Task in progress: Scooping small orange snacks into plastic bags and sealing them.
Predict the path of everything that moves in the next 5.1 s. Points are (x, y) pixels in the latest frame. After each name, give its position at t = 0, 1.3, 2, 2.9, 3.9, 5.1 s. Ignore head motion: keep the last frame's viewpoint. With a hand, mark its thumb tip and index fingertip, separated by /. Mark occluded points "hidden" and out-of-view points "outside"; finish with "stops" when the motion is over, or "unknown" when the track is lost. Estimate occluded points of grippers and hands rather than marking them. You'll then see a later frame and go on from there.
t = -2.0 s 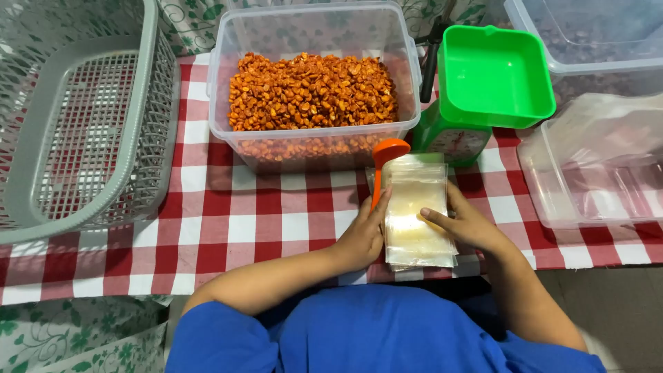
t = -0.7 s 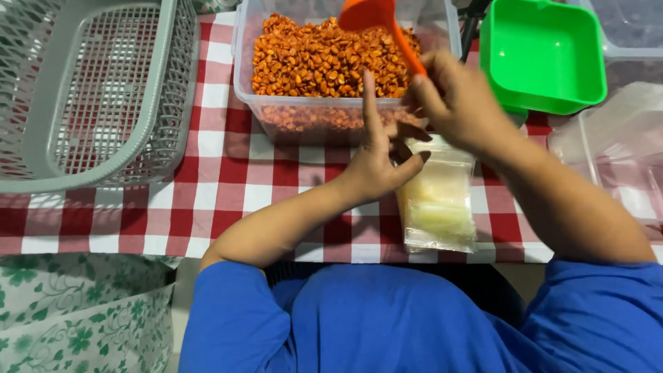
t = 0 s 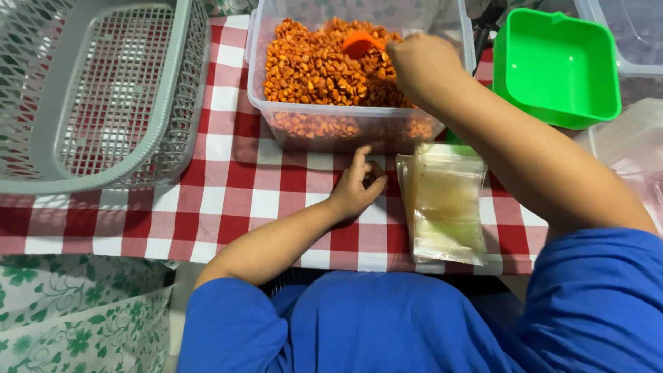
orange plastic ladle: (375, 44) (420, 80) (445, 85) stops
small clear plastic bag: hidden hidden hidden (451, 201) (453, 199) (423, 180)
left hand: (384, 178)/(374, 149) (381, 177)/(388, 164) (386, 188)/(392, 178) (403, 198)/(410, 191) (410, 192)/(421, 189) (427, 229)/(439, 138)
right hand: (419, 67)/(404, 61) (401, 126)/(407, 122) (363, 220)/(352, 200) (460, 178)/(462, 145) (457, 167)/(456, 153) (444, 196)/(426, 187)

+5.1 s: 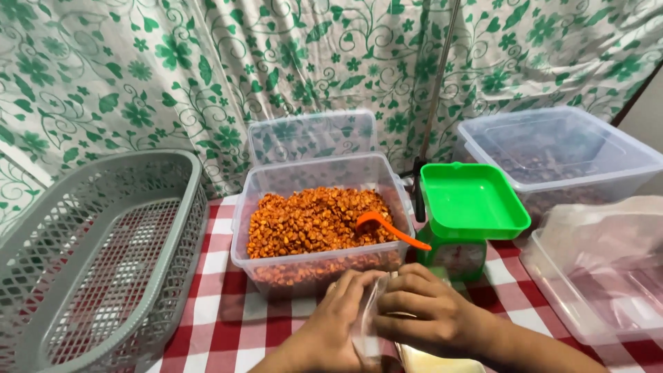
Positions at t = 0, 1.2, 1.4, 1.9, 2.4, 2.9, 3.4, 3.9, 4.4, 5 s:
small clear plastic bag: (375, 316) (375, 339) (378, 341) (369, 335) (359, 268) (353, 258) (352, 270) (351, 273) (354, 278) (350, 281)
left hand: (394, 367)/(384, 275) outside/(380, 302) outside/(366, 317) (336, 372)/(347, 302) (312, 321)/(292, 277) (312, 292)/(283, 247) (307, 277)/(295, 267) (298, 269)/(294, 269) (301, 291)/(294, 291) (286, 283)/(287, 284)
right hand: (386, 329)/(373, 323) (393, 363)/(359, 357) (413, 359)/(372, 365) (423, 371)/(385, 353) (417, 319)/(394, 274) (405, 310)/(387, 259) (407, 317)/(390, 265) (409, 328)/(390, 280) (424, 331)/(401, 287) (415, 339)/(382, 275)

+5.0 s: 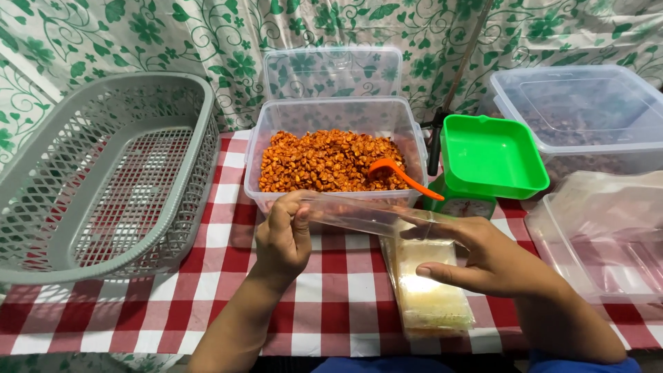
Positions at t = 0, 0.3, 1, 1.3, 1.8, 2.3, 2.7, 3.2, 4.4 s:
small clear plastic bag: (365, 216) (357, 209) (350, 212) (349, 212) (352, 214) (360, 228) (358, 228) (353, 223) (359, 219)
left hand: (303, 211)/(303, 212) (287, 207)/(288, 206) (282, 217)/(286, 213) (285, 213)/(289, 210) (274, 219)/(291, 208) (303, 239)/(299, 228) (301, 234)/(300, 232) (295, 224)/(298, 228) (382, 242)/(362, 180)
right hand: (421, 272)/(397, 213) (420, 265)/(410, 208) (421, 227)/(404, 226) (421, 227)/(405, 226) (432, 225)/(412, 227) (437, 235)/(413, 239) (431, 235)/(410, 238) (426, 227)/(405, 227) (361, 236)/(355, 219)

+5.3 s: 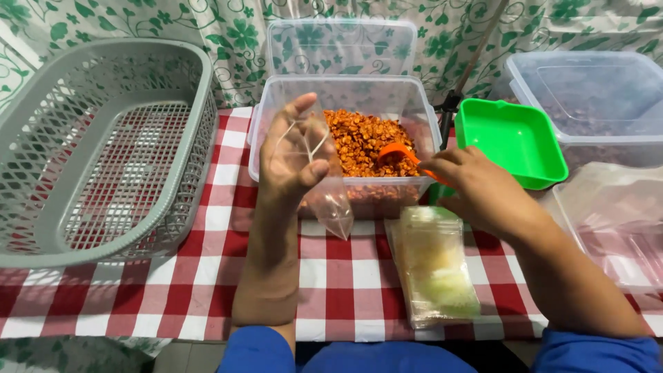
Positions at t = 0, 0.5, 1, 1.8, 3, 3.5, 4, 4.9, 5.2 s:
orange plastic ladle: (413, 159) (395, 145) (382, 126) (380, 131) (403, 124) (421, 78) (377, 101) (403, 98) (380, 134)
small clear plastic bag: (317, 174) (309, 177) (322, 183) (324, 181) (336, 180) stops
left hand: (331, 169)/(310, 97) (312, 166)/(294, 96) (342, 170)/(322, 104) (342, 171)/(321, 104) (370, 173)/(333, 113) (365, 167)/(330, 116) (367, 160)/(324, 112) (360, 161)/(321, 109) (362, 162)/(323, 108)
right hand: (441, 205)/(424, 168) (392, 156)/(389, 148) (381, 128)/(374, 120) (383, 124)/(377, 133) (420, 90)/(420, 97) (455, 26)/(466, 30) (396, 90)/(396, 93) (414, 118)/(411, 113) (384, 139)/(377, 136)

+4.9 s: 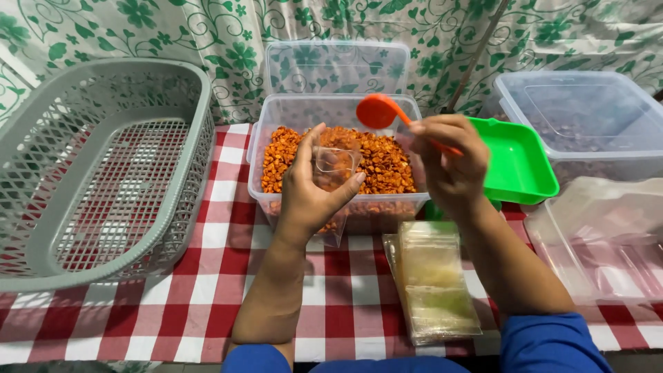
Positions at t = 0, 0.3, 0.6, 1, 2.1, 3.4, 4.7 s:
orange plastic ladle: (405, 119) (381, 152) (366, 154) (380, 166) (390, 164) (420, 130) (365, 162)
left hand: (362, 179)/(323, 128) (364, 180)/(325, 127) (366, 181)/(327, 127) (366, 182)/(325, 127) (366, 182)/(327, 126) (373, 193)/(338, 137) (361, 185)/(329, 129)
right hand: (415, 138)/(412, 133) (384, 156)/(377, 154) (370, 183)/(361, 182) (373, 168)/(369, 167) (396, 147)/(395, 149) (449, 111)/(453, 108) (360, 195)/(352, 196)

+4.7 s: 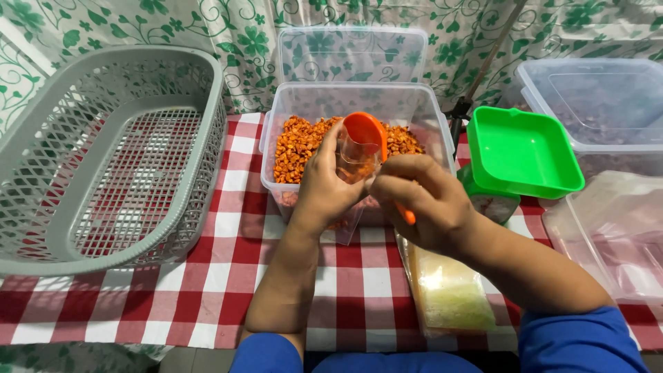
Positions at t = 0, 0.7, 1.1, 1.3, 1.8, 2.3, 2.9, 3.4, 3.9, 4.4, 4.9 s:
orange plastic ladle: (384, 153) (430, 111) (393, 131) (391, 150) (397, 152) (406, 146) (406, 146) (415, 143) (427, 135) (457, 100) (383, 162)
left hand: (376, 177)/(344, 119) (381, 173)/(343, 118) (385, 177)/(345, 120) (384, 175)/(347, 119) (386, 177)/(349, 120) (384, 176)/(347, 121) (385, 178)/(349, 122) (390, 179)/(352, 121) (391, 180)/(354, 122) (391, 180)/(357, 123) (379, 180)/(347, 123)
right hand: (379, 188)/(370, 189) (437, 144)/(436, 143) (390, 139)/(387, 136) (391, 150)/(384, 151) (400, 140)/(398, 149) (417, 126)/(413, 132) (414, 127)/(415, 132) (433, 121)/(431, 125) (459, 104)/(466, 101) (505, 62)/(515, 66) (376, 208)/(384, 212)

